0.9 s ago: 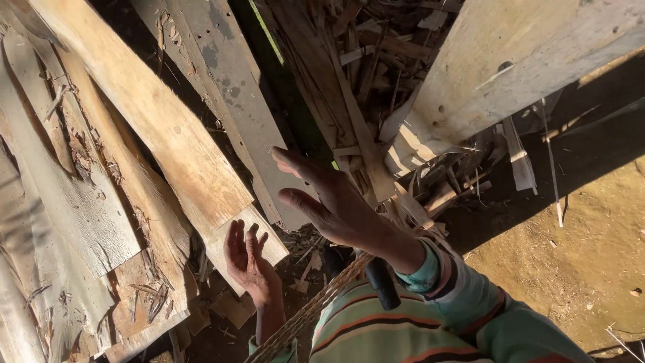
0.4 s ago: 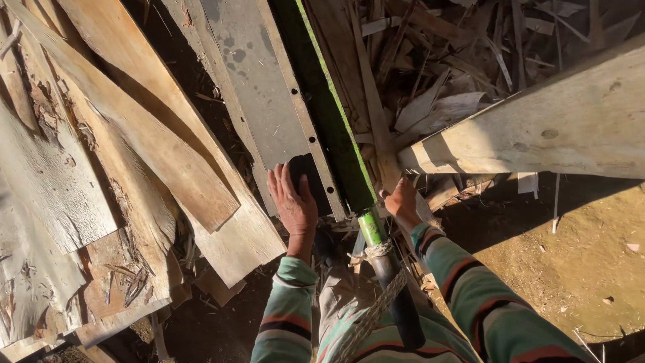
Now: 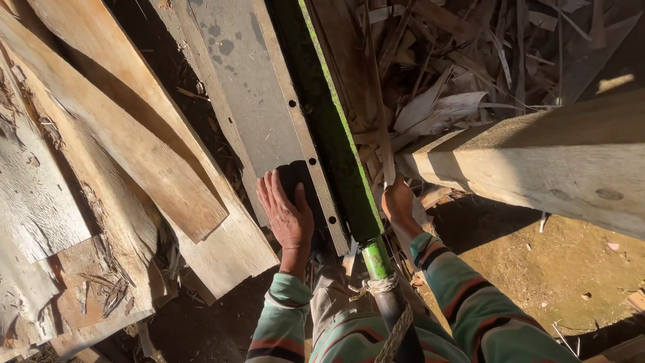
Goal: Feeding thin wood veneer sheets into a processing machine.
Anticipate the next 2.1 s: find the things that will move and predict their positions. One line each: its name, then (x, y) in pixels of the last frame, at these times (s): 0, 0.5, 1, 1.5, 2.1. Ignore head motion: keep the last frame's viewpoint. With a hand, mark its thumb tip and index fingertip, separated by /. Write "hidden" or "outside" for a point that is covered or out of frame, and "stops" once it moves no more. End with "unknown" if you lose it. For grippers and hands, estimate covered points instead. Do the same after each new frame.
wide pale wood veneer sheet: (346, 73) (337, 55) (330, 38) (335, 29) outside
right hand: (389, 189)/(394, 180) (362, 121)/(382, 103) (361, 105)/(373, 95) (382, 112)/(385, 110) (409, 5)/outside

